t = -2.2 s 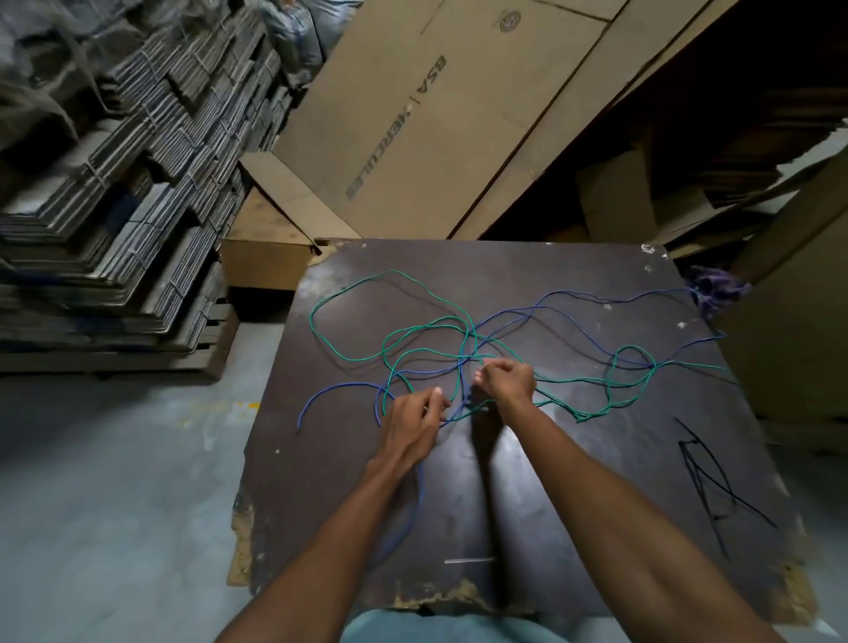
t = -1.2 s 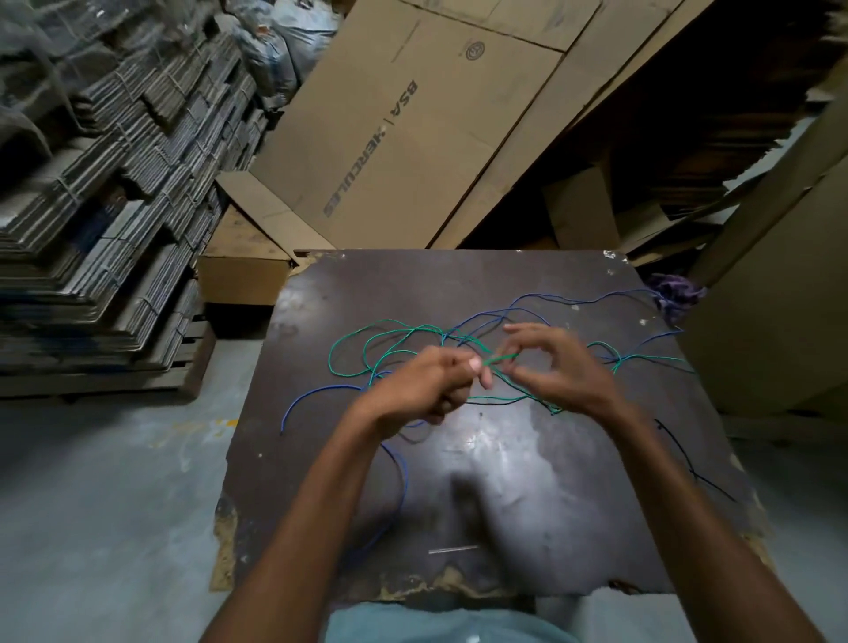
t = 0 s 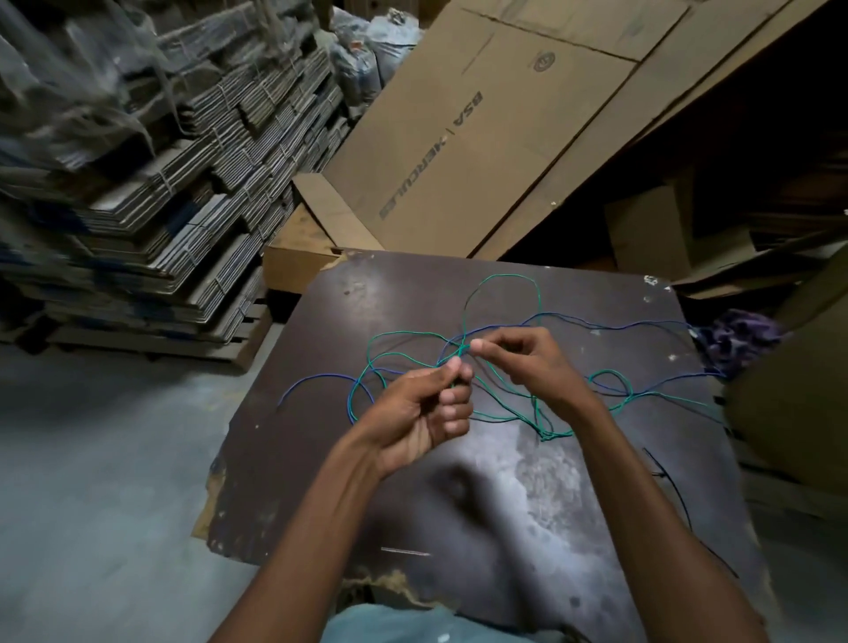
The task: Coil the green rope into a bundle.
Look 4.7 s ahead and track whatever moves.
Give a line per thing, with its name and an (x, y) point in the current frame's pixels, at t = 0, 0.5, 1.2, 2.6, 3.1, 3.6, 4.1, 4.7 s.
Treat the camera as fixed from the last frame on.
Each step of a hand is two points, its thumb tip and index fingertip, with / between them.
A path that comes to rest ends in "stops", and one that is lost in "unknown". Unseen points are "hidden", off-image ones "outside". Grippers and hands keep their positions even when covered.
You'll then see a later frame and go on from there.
green rope: (462, 353) (390, 354) (375, 359) (377, 370) (410, 373) (430, 367) (438, 352) (381, 343)
left hand: (462, 363)/(477, 376) (341, 288)/(353, 276) (367, 294)/(382, 283) (347, 328)/(349, 331) (419, 370)/(428, 389) (416, 363)/(409, 377) (418, 352)/(415, 360) (351, 324)/(358, 324)
right hand: (477, 346)/(475, 356) (434, 404)/(424, 416) (407, 404)/(414, 411) (437, 420)/(423, 413) (416, 348)/(419, 347) (438, 348)/(438, 345) (465, 349)/(455, 357) (441, 409)/(429, 404)

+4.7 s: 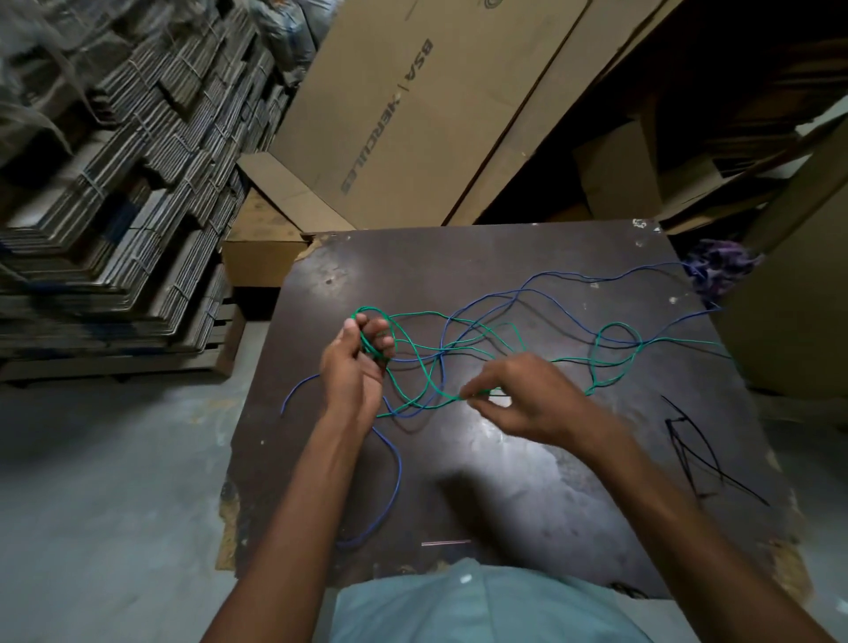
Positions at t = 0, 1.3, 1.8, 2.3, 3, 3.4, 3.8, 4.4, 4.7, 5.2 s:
green rope: (395, 338) (378, 327) (429, 357) (400, 341) (387, 345) (420, 340) (400, 334) (341, 344) (390, 346) (429, 369)
left hand: (356, 321)/(366, 321) (340, 320)/(350, 323) (430, 336)/(441, 359) (364, 336)/(366, 354) (374, 315)/(391, 324) (410, 333)/(433, 356) (361, 323)/(367, 344) (313, 329)/(329, 335) (383, 328)/(398, 347) (408, 349)/(411, 379)
right hand: (473, 400)/(459, 396) (483, 381)/(471, 380) (436, 344)/(436, 336) (490, 318)/(494, 327) (416, 408)/(405, 405) (438, 308)/(449, 294) (489, 308)/(485, 300) (445, 392)/(441, 395) (408, 373)/(402, 374) (435, 337)/(467, 331)

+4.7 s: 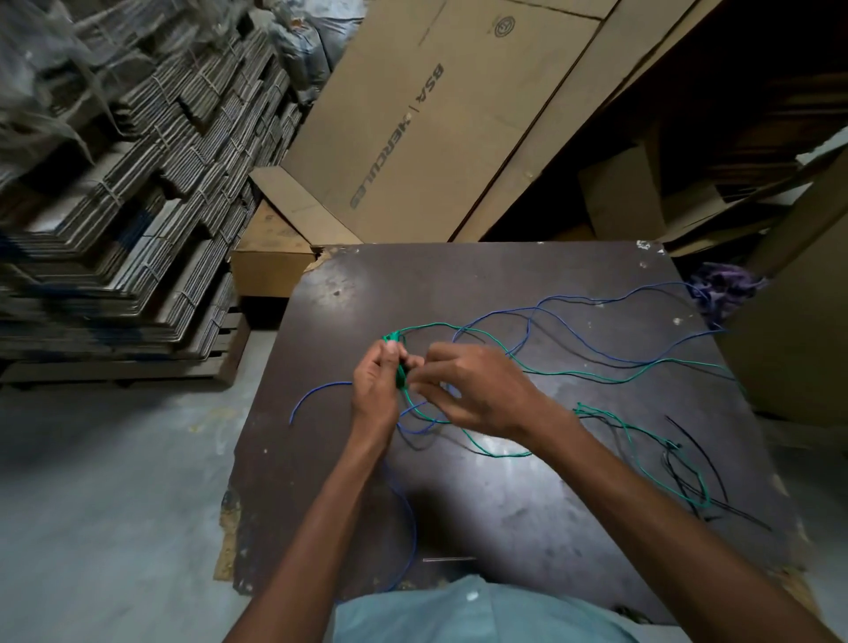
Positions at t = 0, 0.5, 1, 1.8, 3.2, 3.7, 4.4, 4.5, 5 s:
green rope: (399, 358) (437, 381) (369, 353) (354, 320) (437, 340) (303, 257) (354, 311) (350, 316) (405, 351)
left hand: (392, 340)/(407, 359) (417, 361)/(419, 390) (328, 336)/(341, 360) (329, 310)/(352, 315) (402, 334)/(414, 355) (260, 258)/(259, 272) (313, 296)/(328, 306) (312, 303)/(332, 310) (394, 336)/(415, 352)
right hand: (416, 385)/(410, 386) (444, 350)/(475, 345) (518, 290)/(521, 293) (431, 395)/(429, 395) (439, 349)/(439, 351) (506, 199)/(506, 208) (469, 337)/(472, 339) (469, 359)/(462, 360) (418, 381)/(406, 378)

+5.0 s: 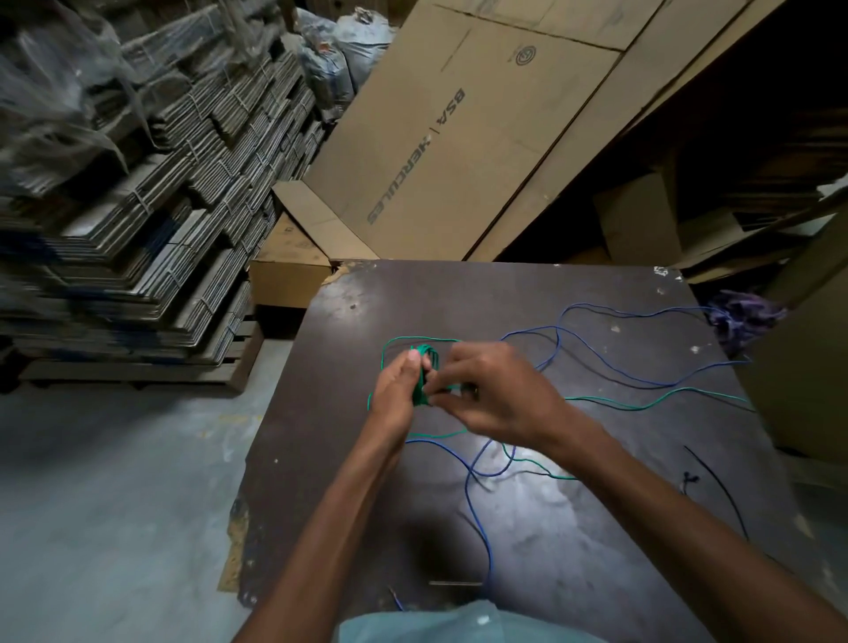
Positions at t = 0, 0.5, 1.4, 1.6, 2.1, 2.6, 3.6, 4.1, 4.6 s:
green rope: (424, 369) (463, 391) (400, 352) (370, 333) (390, 340) (464, 397) (412, 370) (437, 396) (415, 379)
left hand: (413, 353)/(433, 370) (432, 367)/(434, 400) (362, 327)/(368, 353) (324, 314)/(331, 336) (367, 326)/(392, 340) (444, 365)/(461, 390) (390, 337)/(385, 370) (414, 361)/(401, 386) (383, 354)/(383, 375)
right hand: (437, 400)/(425, 396) (463, 335)/(449, 364) (508, 347)/(513, 361) (529, 338)/(520, 333) (421, 442)/(419, 438) (445, 366)/(444, 358) (480, 380)/(476, 336) (446, 354)/(450, 360) (467, 363)/(468, 370)

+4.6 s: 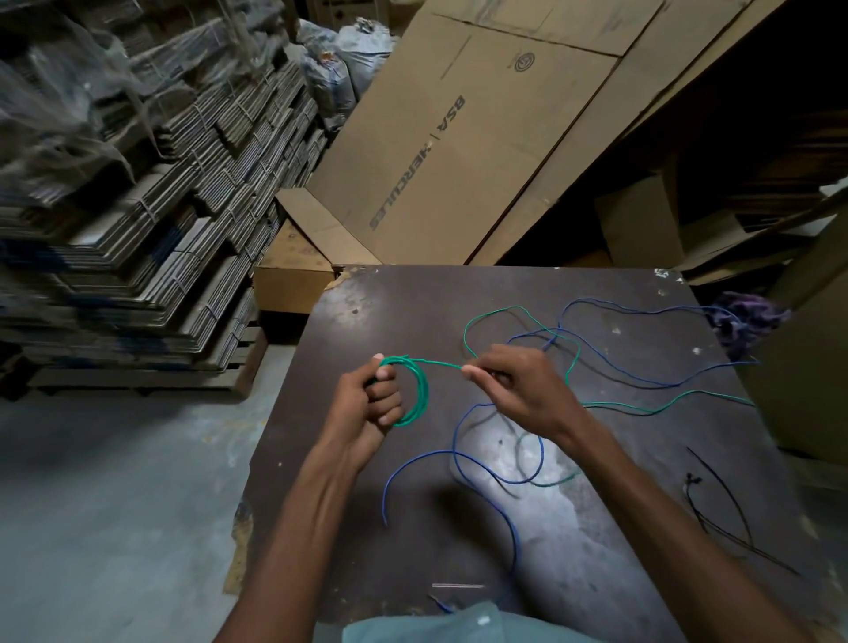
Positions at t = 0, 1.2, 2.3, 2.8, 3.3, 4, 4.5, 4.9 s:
green rope: (415, 382) (444, 399) (371, 359) (418, 382) (431, 408) (397, 380) (421, 387) (429, 396)
left hand: (384, 357)/(383, 378) (419, 374)/(429, 403) (334, 333)/(334, 357) (384, 353)/(375, 376) (406, 386)/(402, 401) (368, 356)/(370, 374) (394, 354)/(396, 380) (413, 358)/(407, 391)
right hand: (466, 365)/(467, 373) (433, 370)/(452, 365) (528, 333)/(539, 380) (521, 362)/(518, 378) (499, 384)/(491, 390) (508, 504)/(494, 513) (500, 448)/(501, 412) (470, 388)/(462, 393)

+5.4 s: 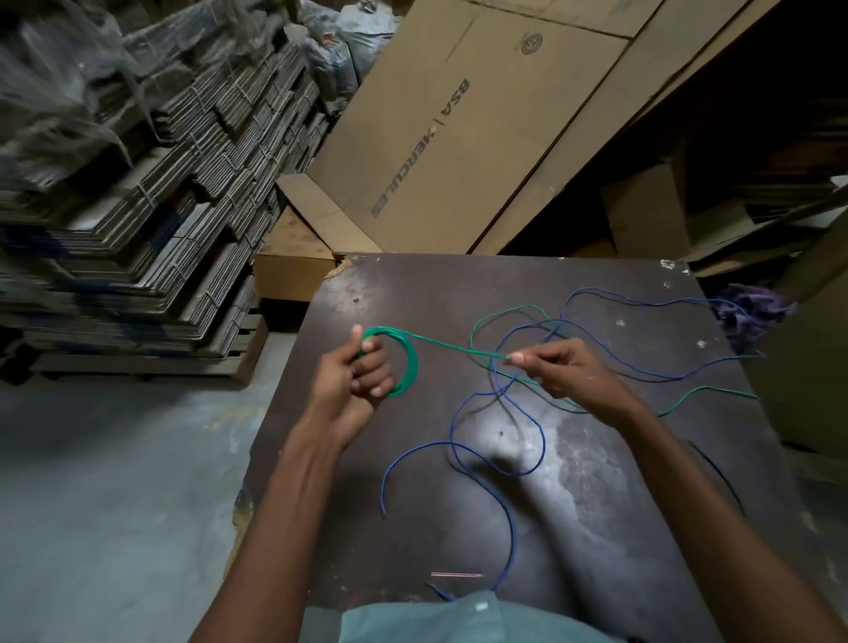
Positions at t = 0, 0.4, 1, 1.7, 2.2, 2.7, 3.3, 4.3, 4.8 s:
green rope: (401, 353) (387, 361) (454, 396) (361, 358) (410, 379) (455, 405) (382, 383) (442, 411) (425, 413)
left hand: (365, 329)/(372, 350) (356, 340)/(376, 352) (430, 374)/(440, 394) (324, 345)/(327, 362) (389, 351)/(403, 372) (431, 376)/(452, 404) (344, 360)/(350, 381) (426, 385)/(439, 400) (410, 379)/(410, 412)
right hand: (518, 356)/(508, 363) (463, 459)/(471, 463) (440, 356)/(454, 355) (553, 334)/(559, 350) (432, 458)/(426, 460) (474, 324)/(474, 320) (527, 369)/(529, 400) (437, 373)/(423, 364) (478, 372)/(486, 377)

